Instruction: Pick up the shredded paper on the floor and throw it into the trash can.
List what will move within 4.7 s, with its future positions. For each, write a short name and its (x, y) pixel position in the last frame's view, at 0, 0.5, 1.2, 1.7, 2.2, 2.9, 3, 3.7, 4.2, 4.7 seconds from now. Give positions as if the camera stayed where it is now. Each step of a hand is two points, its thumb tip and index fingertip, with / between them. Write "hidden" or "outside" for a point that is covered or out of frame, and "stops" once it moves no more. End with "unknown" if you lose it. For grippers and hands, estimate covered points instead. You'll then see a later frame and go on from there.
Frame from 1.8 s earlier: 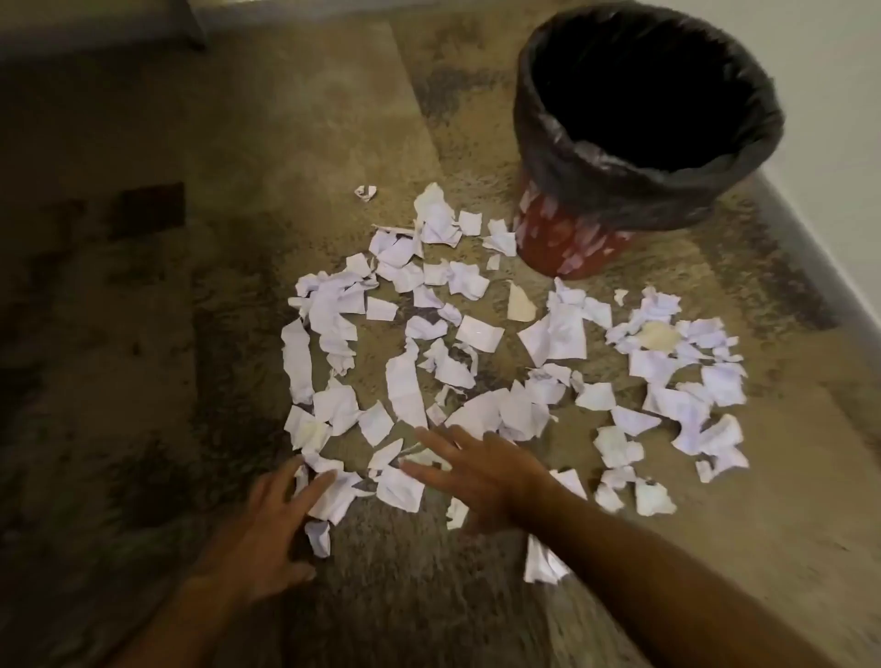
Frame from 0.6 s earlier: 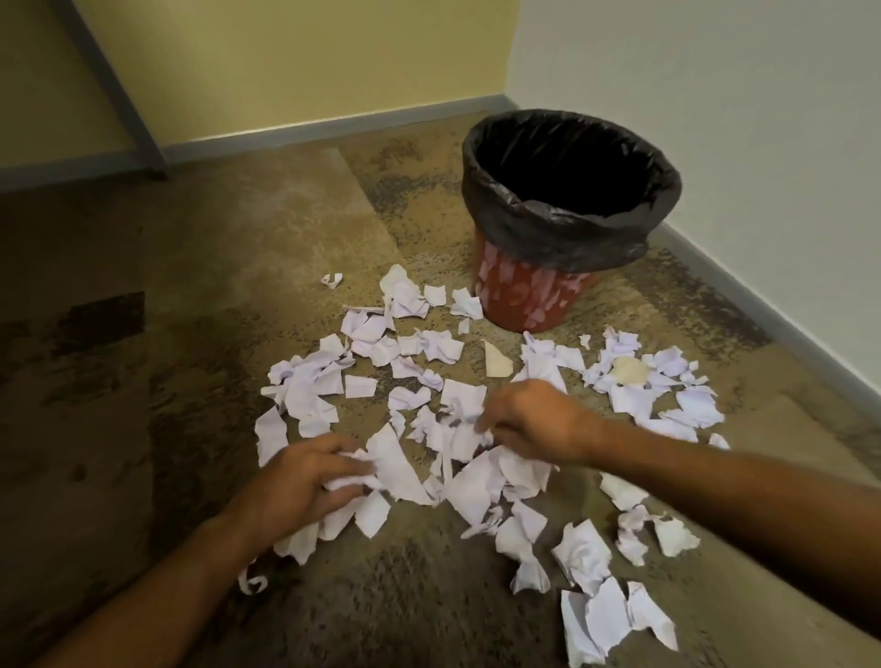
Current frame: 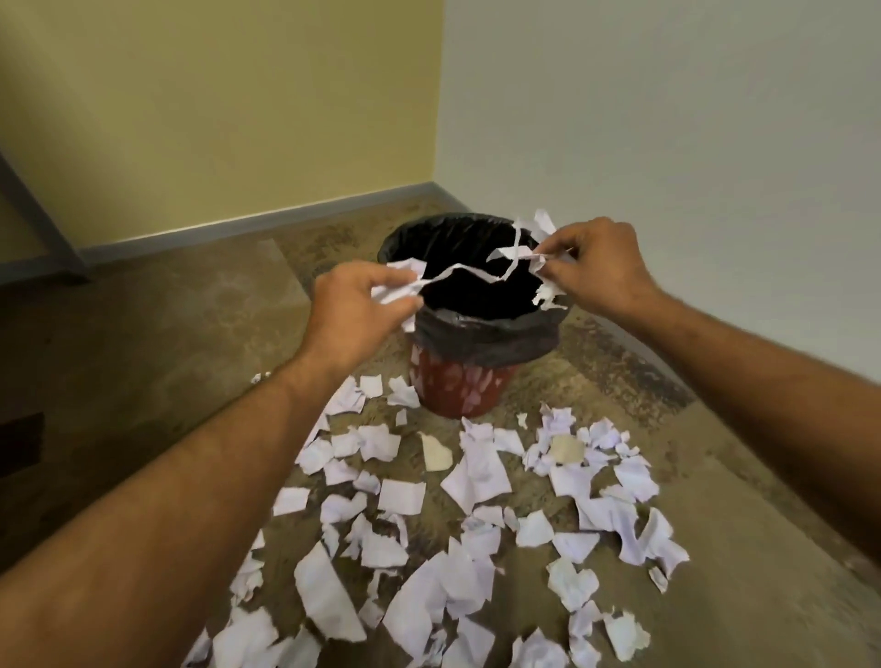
bunch of white paper scraps: (401, 282) (471, 284) hidden hidden hidden hidden hidden hidden hidden hidden
bunch of white paper scraps: (534, 255) (500, 304) hidden hidden hidden hidden hidden hidden hidden hidden
bunch of white paper scraps: outside outside outside outside (502, 651) outside (529, 665) (484, 269) hidden hidden
bunch of crumpled white paper scraps: (538, 650) (538, 650) (538, 650) outside (544, 628) (566, 452) (573, 386) (507, 284) hidden hidden
left hand: (420, 297)/(411, 270) (482, 291)/(468, 264) outside/(508, 614) outside/(513, 648) (502, 658)/(493, 641) outside outside/(514, 633) (475, 273)/(467, 244) (492, 288)/(494, 257) (427, 415)/(415, 408)
right hand: (544, 260)/(537, 251) (516, 294)/(497, 267) outside/(553, 606) outside/(523, 655) (566, 627)/(551, 617) (572, 456)/(573, 443) (576, 400)/(580, 382) (530, 277)/(512, 266) (517, 308)/(497, 253) (515, 468)/(506, 430)

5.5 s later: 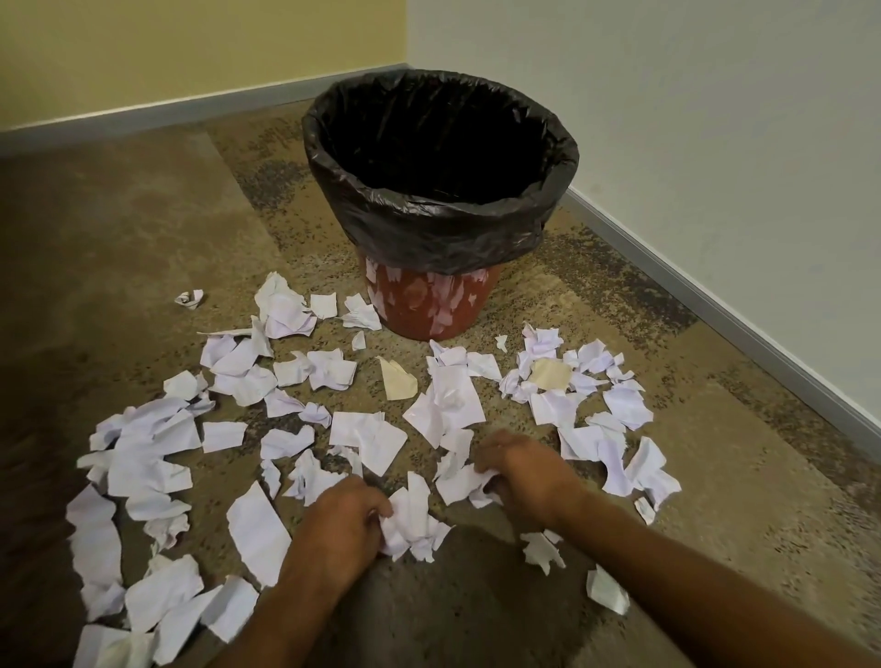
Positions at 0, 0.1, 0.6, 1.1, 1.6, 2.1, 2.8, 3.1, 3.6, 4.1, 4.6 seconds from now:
bunch of white paper scraps: (388, 521) (391, 504) (400, 120) (419, 178) hidden hidden hidden hidden hidden hidden hidden
bunch of white paper scraps: (465, 478) (476, 456) (537, 160) (469, 178) hidden hidden hidden hidden hidden hidden hidden
bunch of white paper scraps: (116, 658) (116, 658) (116, 658) (116, 658) (116, 658) (116, 658) (114, 656) (125, 625) (106, 273) (385, 74) hidden
bunch of white paper scraps: (189, 603) (189, 603) (189, 603) (189, 603) (189, 603) (189, 603) (162, 598) (195, 575) (270, 208) (454, 151) hidden
left hand: (386, 507)/(396, 496) (382, 489)/(394, 481) (391, 114)/(397, 82) (442, 124)/(414, 85) (393, 201)/(389, 183) (119, 492)/(92, 480) outside/(131, 617) (143, 628)/(130, 617) (163, 250)/(136, 222) (431, 94)/(412, 74) (391, 122)/(376, 99)
right hand: (491, 482)/(472, 461) (499, 459)/(485, 443) (556, 170)/(543, 138) (485, 178)/(472, 119) (499, 317)/(495, 285) (284, 596)/(263, 501) (210, 600)/(162, 591) (227, 571)/(205, 562) (296, 222)/(285, 167) (462, 172)/(461, 130) (446, 151)/(438, 126)

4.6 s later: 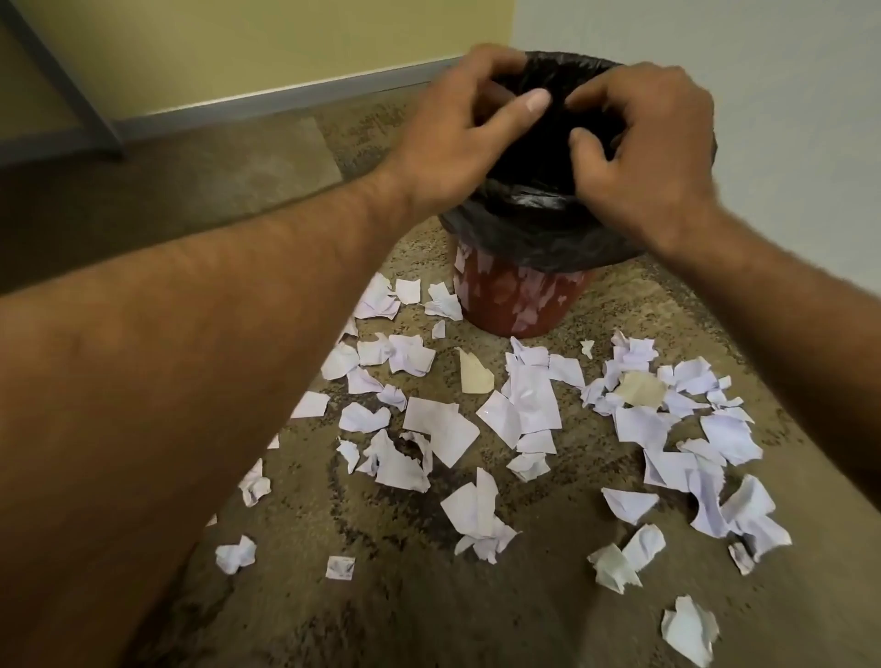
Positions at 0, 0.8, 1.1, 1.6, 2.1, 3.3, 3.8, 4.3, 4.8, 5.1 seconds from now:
bunch of white paper scraps: (217, 476) (217, 476) (264, 456) (277, 448) (324, 202) (494, 125) hidden hidden hidden hidden
bunch of white paper scraps: (387, 455) (387, 455) (345, 451) (369, 447) (481, 232) hidden hidden hidden hidden hidden
bunch of small white paper scraps: (235, 555) (235, 555) (235, 555) (235, 555) (235, 555) (235, 555) (235, 555) (235, 555) (329, 549) (327, 508)
bunch of white paper scraps: (478, 516) (478, 516) (478, 516) (478, 516) (478, 516) (478, 516) (478, 516) (478, 516) (445, 503) (448, 500)
left hand: (519, 105)/(503, 81) (255, 558)/(203, 431) (299, 503)/(262, 408) (296, 460)/(286, 446) (373, 220)/(353, 191) (495, 136)/(528, 50) (470, 171)/(457, 131) (294, 500)/(219, 489) (393, 584)/(323, 474) (361, 533)/(324, 438)
right hand: (573, 138)/(566, 111) (385, 503)/(333, 419) (370, 480)/(320, 438) (378, 457)/(354, 447) (453, 263)/(452, 220) (549, 128)/(555, 112) (550, 217)/(556, 187) (438, 553)/(465, 453) (434, 525)/(428, 488) (444, 519)/(434, 497)

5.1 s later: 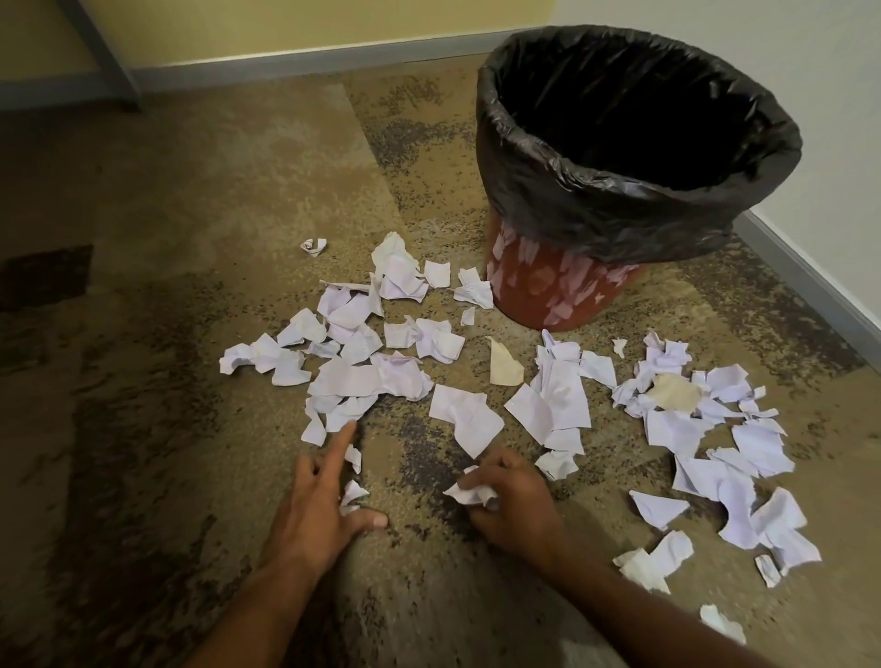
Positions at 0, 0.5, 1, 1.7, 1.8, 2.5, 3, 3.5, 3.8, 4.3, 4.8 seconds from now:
bunch of small white paper scraps: (352, 493) (350, 472) (588, 94) hidden hidden hidden hidden hidden hidden hidden hidden
bunch of white paper scraps: (472, 492) (512, 454) (799, 42) hidden hidden hidden hidden hidden hidden hidden hidden
bunch of white paper scraps: (652, 562) (652, 562) (652, 562) (652, 562) (652, 562) (683, 550) (675, 519) (686, 416) (810, 55) (664, 117) hidden
bunch of white paper scraps: hidden hidden (734, 642) (734, 642) (734, 642) (787, 601) (793, 559) (849, 513) outside (712, 158) hidden
left hand: (385, 520)/(351, 421) (371, 465)/(360, 471) (597, 81)/(578, 85) (743, 145)/(743, 75) (790, 244)/(789, 204) (686, 599)/(687, 503) (663, 528)/(661, 512) (679, 424)/(663, 399) (812, 68)/(759, 52) (645, 142)/(631, 125) (661, 109)/(671, 60)
right hand: (469, 511)/(460, 488) (494, 459)/(495, 436) (750, 70)/(775, 48) (776, 190)/(778, 142) (813, 265)/(822, 233) (770, 601)/(776, 547) (771, 570)/(764, 539) (826, 506)/(831, 484) outside (701, 138)/(666, 117) (789, 145)/(768, 113)

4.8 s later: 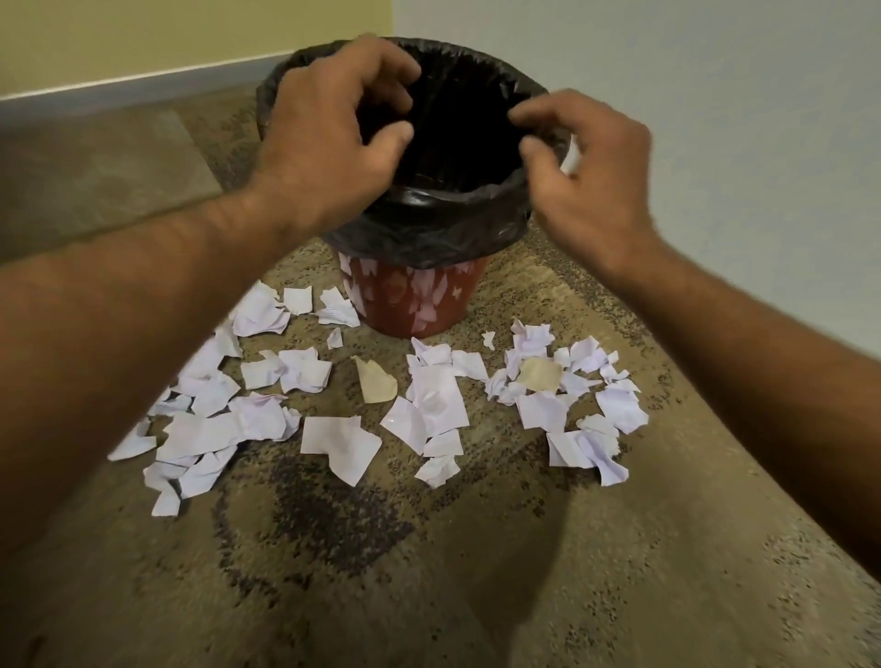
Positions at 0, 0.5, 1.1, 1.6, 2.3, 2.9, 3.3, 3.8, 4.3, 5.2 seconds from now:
bunch of white and cream paper scraps: (541, 391) (541, 391) (570, 383) (549, 355) (514, 30) (396, 175) hidden hidden hidden hidden
bunch of white paper scraps: (589, 449) (589, 449) (575, 440) (580, 427) outside (464, 185) hidden hidden hidden hidden
small white paper scraps: hidden hidden hidden hidden (508, 370) (508, 370) (508, 370) (508, 370) (519, 388) (384, 109)
bunch of white paper scraps: hidden (588, 351) (588, 351) (588, 351) (588, 351) (588, 351) (588, 351) (588, 351) (584, 369) (449, 51)
left hand: (406, 117)/(405, 68) (534, 398)/(547, 363) (543, 406)/(571, 388) (537, 380)/(561, 371) (499, 50)/(503, 18) (401, 151)/(404, 106) (606, 149)/(622, 110) (522, 395)/(548, 333) (517, 399)/(525, 380) (394, 117)/(393, 45)
right hand: (530, 139)/(508, 111) (575, 443)/(613, 383) (578, 446)/(577, 404) (580, 430)/(583, 407) (575, 44)/(599, 16) (454, 151)/(428, 76) (623, 119)/(625, 107) (602, 410)/(580, 337) (593, 391)/(582, 374) (474, 102)/(450, 39)

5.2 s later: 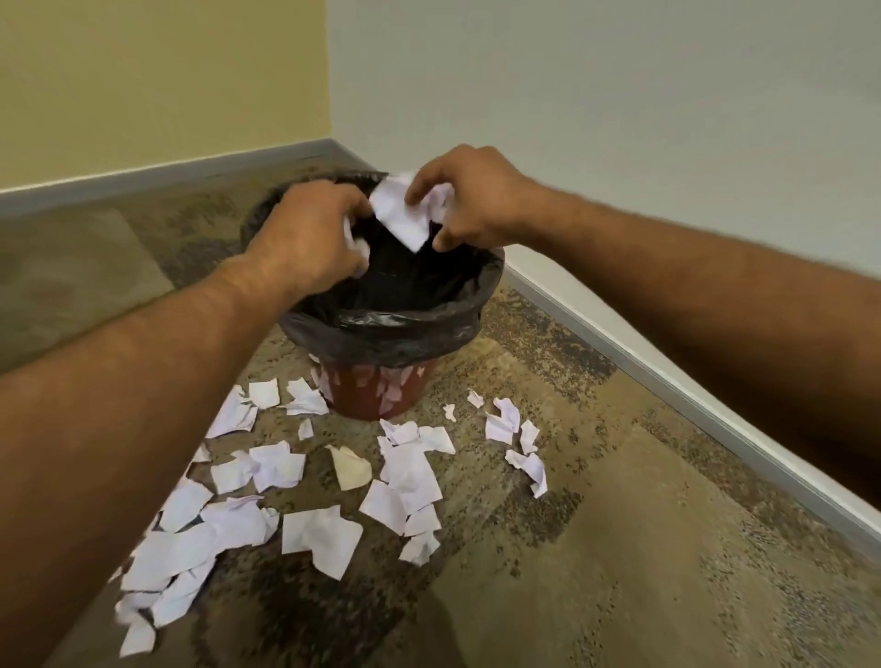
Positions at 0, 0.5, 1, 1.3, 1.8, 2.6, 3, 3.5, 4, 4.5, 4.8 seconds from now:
bunch of white paper scraps: (502, 420) (502, 420) (502, 420) (502, 420) (507, 425) (490, 419) (465, 417) (470, 412) (554, 279) (362, 271) hidden
bunch of small white paper scraps: (529, 463) (529, 463) (529, 463) (523, 434) (526, 424) (523, 419) (522, 428) (553, 379) (536, 215) (413, 297) hidden
left hand: (369, 257)/(364, 203) (512, 365)/(525, 327) (505, 442)/(475, 373) (522, 437)/(488, 376) (505, 438)/(517, 408) (483, 419)/(476, 416) (459, 423)/(453, 413) (454, 414)/(455, 413) (556, 284)/(545, 283) (353, 278)/(346, 209) (333, 272)/(320, 220)
right hand: (433, 247)/(410, 201) (546, 338)/(562, 287) (509, 460)/(541, 415) (511, 445)/(524, 414) (529, 438)/(517, 427) (526, 434)/(518, 428) (522, 433)/(518, 427) (540, 379)/(544, 380) (507, 224)/(517, 216) (410, 269)/(382, 242) (389, 258)/(380, 236)

